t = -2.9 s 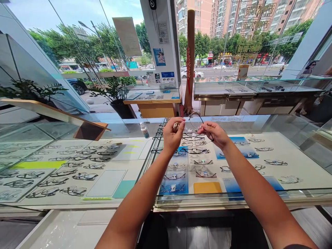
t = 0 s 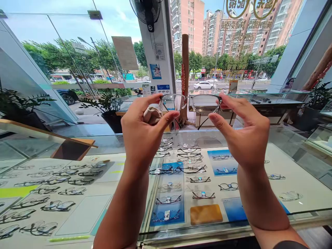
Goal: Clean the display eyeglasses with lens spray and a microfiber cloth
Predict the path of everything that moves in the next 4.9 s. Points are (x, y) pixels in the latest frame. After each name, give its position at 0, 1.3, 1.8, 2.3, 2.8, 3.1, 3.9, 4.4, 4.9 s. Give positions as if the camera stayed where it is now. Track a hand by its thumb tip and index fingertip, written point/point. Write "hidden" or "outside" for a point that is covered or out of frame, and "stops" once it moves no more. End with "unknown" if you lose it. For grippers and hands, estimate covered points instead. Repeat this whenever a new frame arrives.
beige microfiber cloth: (153, 113) (151, 115) (153, 112) (156, 116) (157, 119) (159, 116) (163, 116) (165, 121) (164, 121)
left hand: (180, 114)/(166, 97) (182, 114)/(165, 100) (181, 115)/(167, 95) (182, 112)/(160, 91) (182, 113)/(159, 94) (181, 110)/(164, 94) (184, 111)/(166, 93) (187, 115)/(165, 95) (189, 114)/(165, 94)
right hand: (210, 115)/(216, 95) (212, 115)/(215, 97) (211, 116)/(217, 92) (211, 115)/(219, 89) (211, 112)/(214, 92) (216, 110)/(217, 92) (224, 104)/(218, 96) (223, 100)/(216, 98) (223, 100)/(219, 99)

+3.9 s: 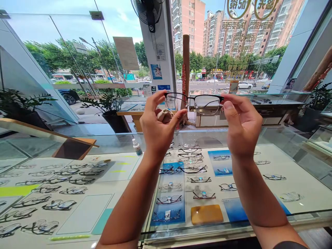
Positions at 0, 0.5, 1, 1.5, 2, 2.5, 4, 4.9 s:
black half-rim eyeglasses: (193, 102) (195, 103) (195, 104) (196, 104) (196, 104) (197, 104) (207, 112) (206, 111)
beige microfiber cloth: (165, 116) (168, 121) (167, 120) (166, 119) (167, 120) (168, 117) (181, 144) (183, 148)
left hand: (186, 111)/(168, 93) (189, 115)/(168, 95) (191, 114)/(168, 94) (191, 113)/(169, 93) (192, 116)/(171, 94) (195, 113)/(172, 94) (189, 102)/(193, 115) (195, 106)/(197, 122)
right hand: (227, 104)/(221, 96) (225, 100)/(218, 98) (225, 100)/(221, 99) (227, 100)/(221, 100) (231, 99)/(223, 99) (230, 99)/(221, 101) (196, 124)/(198, 107) (199, 125)/(200, 107)

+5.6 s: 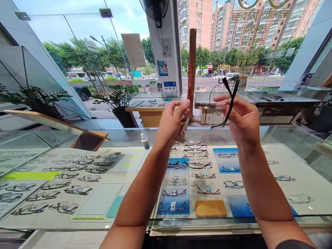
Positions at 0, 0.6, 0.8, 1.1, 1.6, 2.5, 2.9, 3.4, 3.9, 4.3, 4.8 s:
black half-rim eyeglasses: (224, 101) (170, 152) (164, 153) (162, 154) (163, 151) (161, 144) hidden hidden hidden hidden hidden
dark round-frame eyeglasses: hidden hidden hidden hidden hidden hidden (192, 144) (201, 143) (199, 147) stops
beige microfiber cloth: (183, 129) (89, 121) (88, 121) (87, 121) (86, 122) (92, 125) (120, 145) (187, 148) (187, 154) (186, 158) (188, 155)
left hand: (190, 101)/(183, 109) (15, 90)/(17, 93) (17, 89)/(31, 96) (18, 87)/(29, 94) (32, 97)/(37, 106) (18, 87)/(24, 100) (53, 75)/(67, 108) (192, 136)/(188, 146) (196, 143)/(194, 149) (196, 144)/(194, 151) (198, 146)/(195, 151)
right hand: (219, 109)/(217, 108) (173, 151)/(174, 152) (167, 154)/(169, 155) (166, 155)/(168, 157) (169, 151)/(170, 151) (167, 144)/(166, 146) (198, 144)/(195, 142) (207, 143)/(202, 144) (204, 147)/(199, 148) stops

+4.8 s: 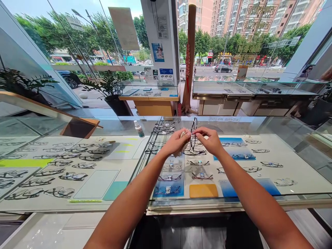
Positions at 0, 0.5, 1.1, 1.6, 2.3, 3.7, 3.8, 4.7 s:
dark round-frame eyeglasses: (193, 134) (192, 133) (194, 136) (195, 138) (199, 130) (206, 119) (210, 117) (215, 117)
beige microfiber cloth: (181, 142) (181, 142) (181, 146) (174, 143) (180, 148) (173, 137) (165, 134) (127, 139)
left hand: (192, 133)/(188, 139) (191, 133)/(188, 137) (190, 132)/(186, 136) (176, 125)/(172, 130) (192, 135)/(190, 137) (175, 124)/(172, 125) (163, 121)/(161, 122) (147, 128)/(140, 129)
right hand: (197, 134)/(192, 135) (194, 133)/(195, 133) (197, 132)/(200, 135) (201, 134)/(205, 137) (204, 128)/(205, 132) (209, 122)/(208, 122) (213, 120)/(211, 120) (213, 120)/(212, 119)

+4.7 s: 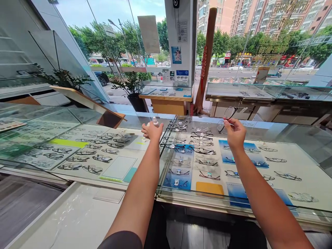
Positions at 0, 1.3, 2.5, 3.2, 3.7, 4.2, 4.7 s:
dark round-frame eyeglasses: (227, 119) (206, 133) (210, 130) (210, 131) (212, 129) (211, 129) (215, 127)
beige microfiber cloth: (146, 131) hidden hidden hidden hidden hidden (151, 114)
small lens spray bottle: (156, 124) (193, 130) (198, 140) (189, 126) (158, 120) (159, 124) (160, 124)
left hand: (163, 124)/(156, 124) (193, 120)/(191, 140) (209, 138)/(196, 146) (195, 125)/(189, 132) (162, 123)/(157, 119) (162, 127)/(159, 123) (156, 115)/(149, 108)
right hand: (225, 121)/(225, 121) (205, 134)/(206, 137) (210, 129)/(211, 132) (210, 130)/(211, 132) (211, 129)/(212, 132) (211, 129)/(213, 132) (214, 127)/(215, 130)

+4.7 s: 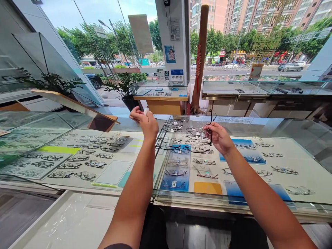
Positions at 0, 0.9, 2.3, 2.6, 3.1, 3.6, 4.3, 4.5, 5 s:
dark round-frame eyeglasses: (209, 125) (210, 124) (204, 123) (204, 124) (204, 124) (202, 123) (204, 125) stops
beige microfiber cloth: (143, 115) (198, 138) (198, 138) (198, 138) (197, 138) (195, 136) (195, 137) stops
left hand: (148, 117)/(141, 109) (199, 128)/(196, 129) (203, 131)/(202, 134) (203, 132)/(202, 136) (204, 133)/(203, 137) (200, 130)/(199, 134) (201, 132)/(196, 137) (201, 132)/(196, 137) (205, 136)/(204, 134)
right hand: (208, 126)/(210, 128) (208, 125)/(209, 128) (203, 127)/(204, 128) (203, 128)/(206, 134) (203, 129)/(206, 135) (201, 129)/(202, 133) (202, 132)/(202, 136) (202, 131)/(203, 135) (204, 128)/(203, 130)

